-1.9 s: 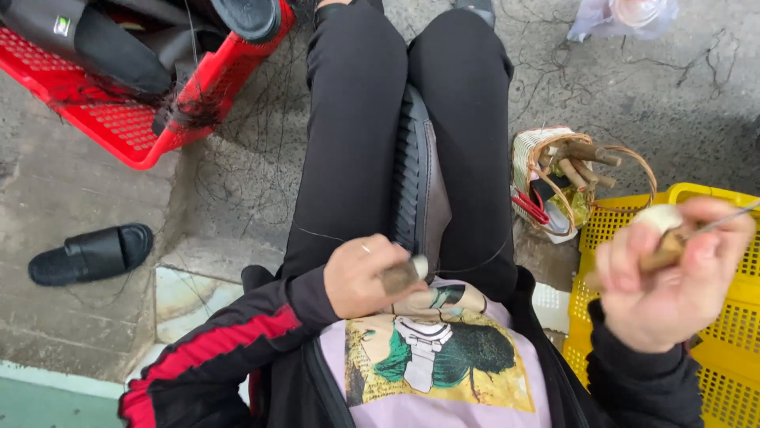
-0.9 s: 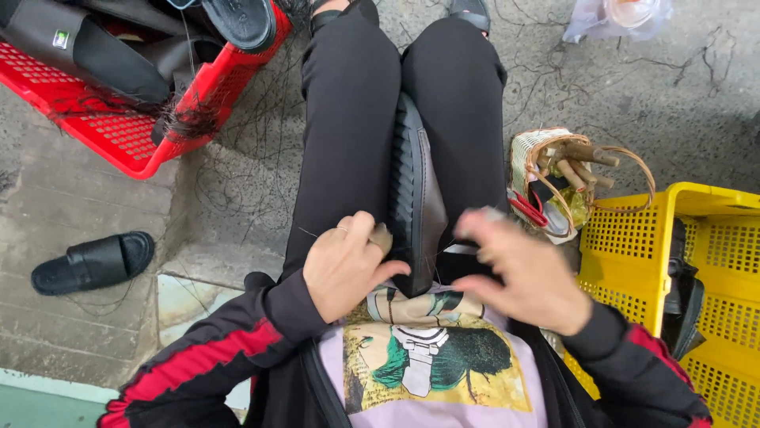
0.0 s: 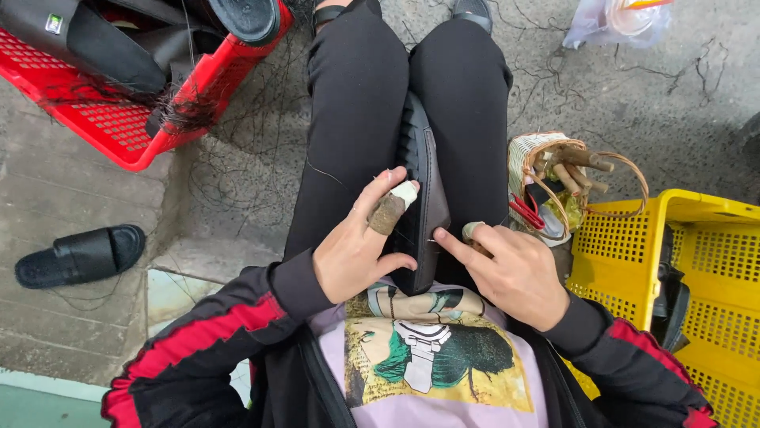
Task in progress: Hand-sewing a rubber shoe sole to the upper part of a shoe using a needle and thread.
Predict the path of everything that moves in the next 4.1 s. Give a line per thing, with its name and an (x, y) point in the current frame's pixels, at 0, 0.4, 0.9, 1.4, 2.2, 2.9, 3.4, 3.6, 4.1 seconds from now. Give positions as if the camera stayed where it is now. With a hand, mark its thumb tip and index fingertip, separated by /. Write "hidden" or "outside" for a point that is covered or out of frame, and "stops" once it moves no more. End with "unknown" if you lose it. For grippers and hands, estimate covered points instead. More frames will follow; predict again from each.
wooden-handled sewing awl: (465, 245) (431, 244) (433, 249) (467, 263) (504, 255) (491, 252) (475, 258) (495, 244) (503, 253)
black sewing thread: (327, 174) (322, 180) (313, 189) (309, 230) (327, 220) (314, 215) (389, 190) (369, 197) (360, 234)
left hand: (420, 260)/(412, 185) (413, 273)/(411, 189) (405, 262)/(386, 238) (408, 258)/(406, 235) (431, 277)/(418, 280) (421, 287)/(385, 248) (372, 90)/(379, 128) (314, 117)/(324, 149) (272, 62)/(194, 16)
right hand: (472, 248)/(435, 230) (435, 254)/(419, 240) (441, 262)/(426, 243) (465, 273)/(432, 251) (528, 315)/(500, 259) (480, 289)/(477, 252) (446, 254)/(436, 250) (473, 258)/(469, 231) (486, 256)/(479, 241)

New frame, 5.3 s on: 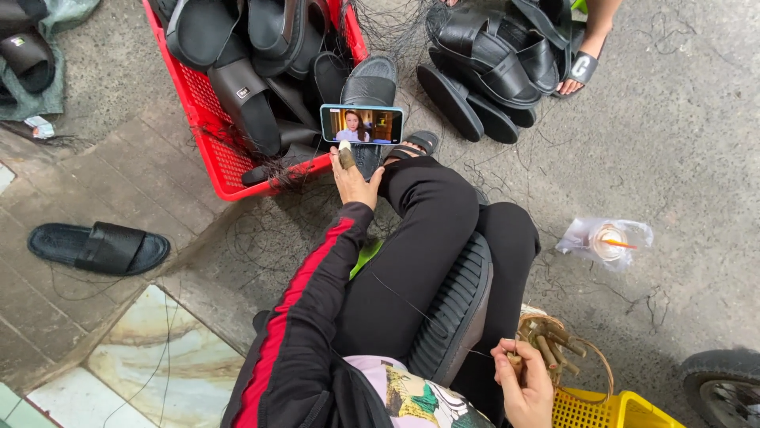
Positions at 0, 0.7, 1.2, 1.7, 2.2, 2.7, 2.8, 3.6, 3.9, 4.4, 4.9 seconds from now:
wooden-handled sewing awl: (513, 360) (511, 359) (510, 359) (511, 362) (504, 360) (501, 370) (509, 377) (498, 354) (497, 355) (472, 349) (496, 366)
black sewing thread: (398, 297) (402, 297) (403, 294) (404, 295) (401, 291) (400, 299) (417, 314) (398, 285) (394, 287) (391, 290) (389, 293)
smartphone in light blue case: (362, 125) (361, 123) (343, 123) (206, 160) (210, 170) (221, 167) stops
black slide sandal: (366, 117) (365, 119) (349, 118) (210, 154) (214, 163) (223, 159) stops
left hand: (381, 166)/(343, 148) (356, 166)/(347, 166) (338, 178)/(335, 169) (240, 203)/(242, 201) (250, 202)/(252, 199) (335, 240)/(325, 228) (366, 256)/(357, 234) (464, 361)/(467, 300) (457, 360)/(460, 304) (451, 357)/(438, 328) (461, 340)/(437, 339)
right hand: (501, 358)/(505, 343) (500, 353)/(503, 340) (500, 352)/(502, 339) (498, 356)/(499, 343) (492, 353)/(495, 339) (505, 381)/(502, 361) (508, 387)/(499, 369) (497, 364)/(474, 337) (498, 365)/(473, 336) (463, 357)/(470, 337) (503, 376)/(483, 344)

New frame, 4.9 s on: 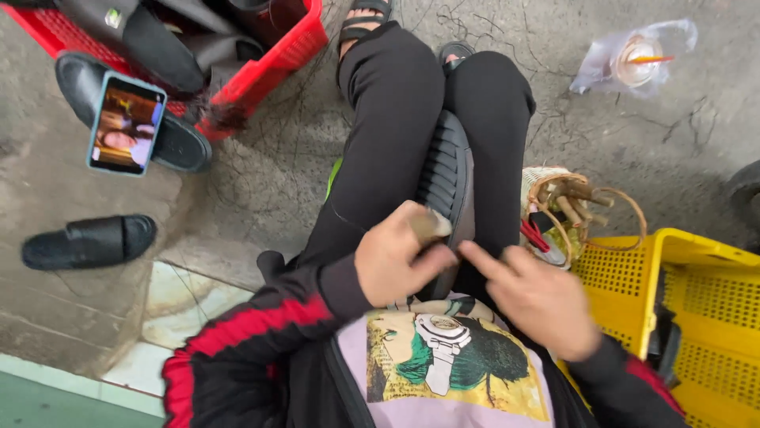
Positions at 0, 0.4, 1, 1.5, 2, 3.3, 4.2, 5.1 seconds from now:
wooden-handled sewing awl: (493, 266) (480, 268) (708, 292) (505, 261) (496, 243) (506, 252) (551, 271) (500, 235)
black sewing thread: (348, 222) (361, 218) (370, 215) (367, 194) (364, 173) (354, 213) (381, 204) (437, 188)
left hand: (445, 250)/(416, 257) (467, 290)/(448, 279) (464, 279)/(440, 273) (451, 142)/(461, 191) (450, 253)/(451, 185) (455, 246)/(447, 226) (472, 289)/(462, 277) (393, 108)/(391, 86)
right hand: (504, 273)/(473, 247) (498, 279)/(491, 265) (559, 273)/(576, 249) (482, 260)/(472, 251) (501, 249)/(469, 231) (506, 258)/(479, 236) (514, 276)/(503, 267) (493, 245)/(478, 221)

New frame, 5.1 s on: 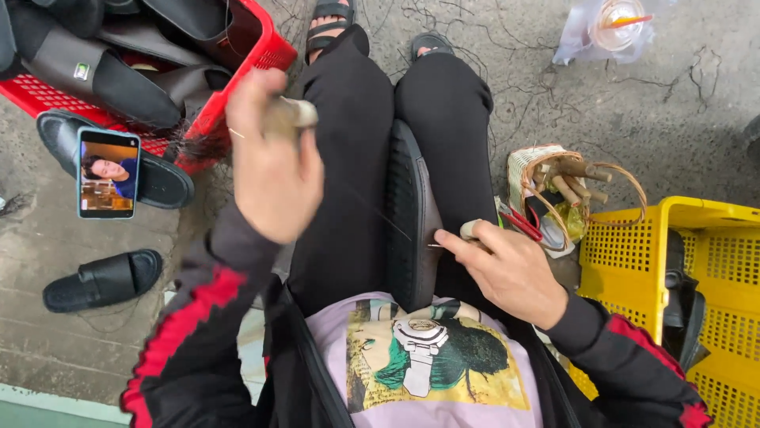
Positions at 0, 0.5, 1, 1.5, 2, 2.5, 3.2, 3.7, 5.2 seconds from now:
wooden-handled sewing awl: (465, 244) (439, 237) (445, 244) (455, 250) (456, 258) (489, 274) (468, 236) (440, 236) (495, 265)
black sewing thread: (380, 214) (327, 199) (319, 234) (333, 223) (333, 220) (325, 222) (330, 178) (326, 207) hidden
left hand: (323, 142)/(314, 122) (422, 259)/(415, 190) (405, 251)/(399, 223) (428, 274)/(419, 276) (425, 268)/(411, 277) (413, 257)/(404, 266) (421, 248)/(399, 187) (419, 261)/(390, 239) (409, 212)/(426, 238)
right hand: (460, 254)/(441, 233) (449, 248)/(434, 234) (442, 255)/(431, 238) (472, 260)/(455, 256) (477, 263)/(460, 262) (465, 269)/(453, 264) (471, 239)/(437, 227) (437, 243)/(436, 228) (469, 253)/(455, 250)

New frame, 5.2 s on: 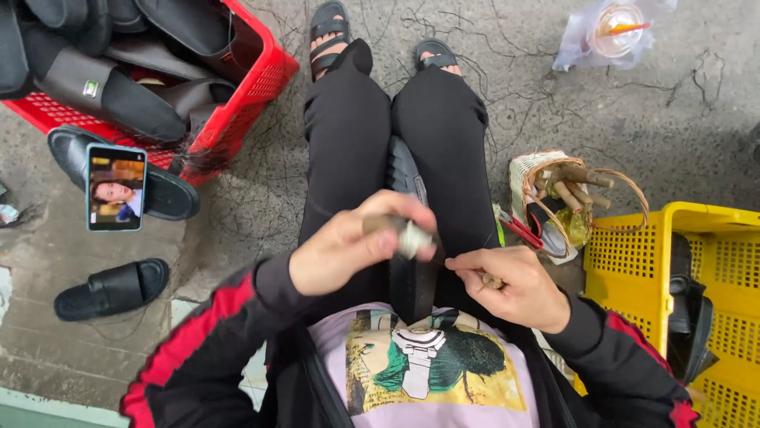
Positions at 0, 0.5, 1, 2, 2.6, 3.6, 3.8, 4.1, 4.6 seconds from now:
wooden-handled sewing awl: (487, 278) (460, 240) (433, 242) (450, 256) (489, 266) (439, 221) (436, 230) (439, 230) (461, 239)
black sewing thread: hidden (388, 223) (367, 224) (331, 224) (320, 214) (324, 192) (317, 218) (316, 224) (331, 213)
left hand: (399, 228)/(416, 253) (365, 197)/(360, 155) (421, 252)/(398, 208) (425, 271)/(417, 273) (404, 239)/(408, 253) (424, 241)/(401, 196) (419, 259)/(391, 242) (402, 237)/(393, 208) (425, 244)/(424, 244)
right hand: (461, 265)/(447, 262) (465, 245)/(434, 234) (439, 243)/(425, 232) (469, 261)/(452, 258) (463, 256)/(451, 253) (450, 230)/(431, 220) (436, 237)/(431, 225) (436, 241)/(429, 221) (478, 250)/(457, 241)

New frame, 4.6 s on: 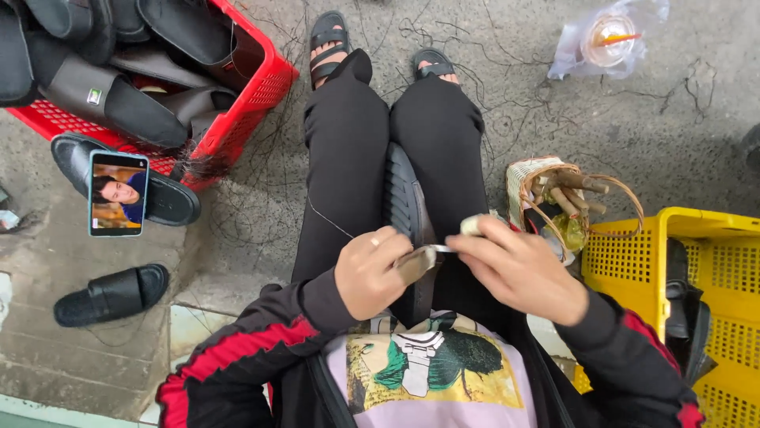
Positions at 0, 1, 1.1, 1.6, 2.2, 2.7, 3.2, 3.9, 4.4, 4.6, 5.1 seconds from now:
wooden-handled sewing awl: (456, 247) (449, 246) (460, 227) (435, 226) (463, 233) (456, 241) (448, 247) (474, 234) (458, 208) (459, 207) (431, 215)
brown slide sandal with ridged black sole: (408, 228) (409, 226) (412, 229) (410, 232) (409, 235) (417, 219) (411, 217) (409, 215) (405, 207) (406, 211) (403, 215)
black sewing thread: (330, 221) (388, 187) (389, 204) (322, 186) (316, 224) (336, 209) (331, 207) (326, 175) (323, 151) (323, 166) (318, 181)
left hand: (421, 252)/(420, 252) (348, 107)/(359, 128) (334, 125)/(321, 124) (422, 243)/(403, 200) (404, 243)/(395, 221) (426, 254)/(421, 258) (419, 252)/(409, 259) (374, 102)/(403, 132) (398, 209)/(389, 165) (411, 226)/(394, 186) (414, 229)/(380, 210)
right hand: (472, 258)/(452, 249) (444, 235)/(432, 228) (452, 235)/(433, 216) (449, 231)/(428, 221) (452, 241)/(430, 221) (470, 247)/(450, 240) (469, 246)/(453, 240) (447, 223)/(439, 225) (463, 215)/(428, 202) (463, 210)/(425, 202) (433, 219)/(428, 210)

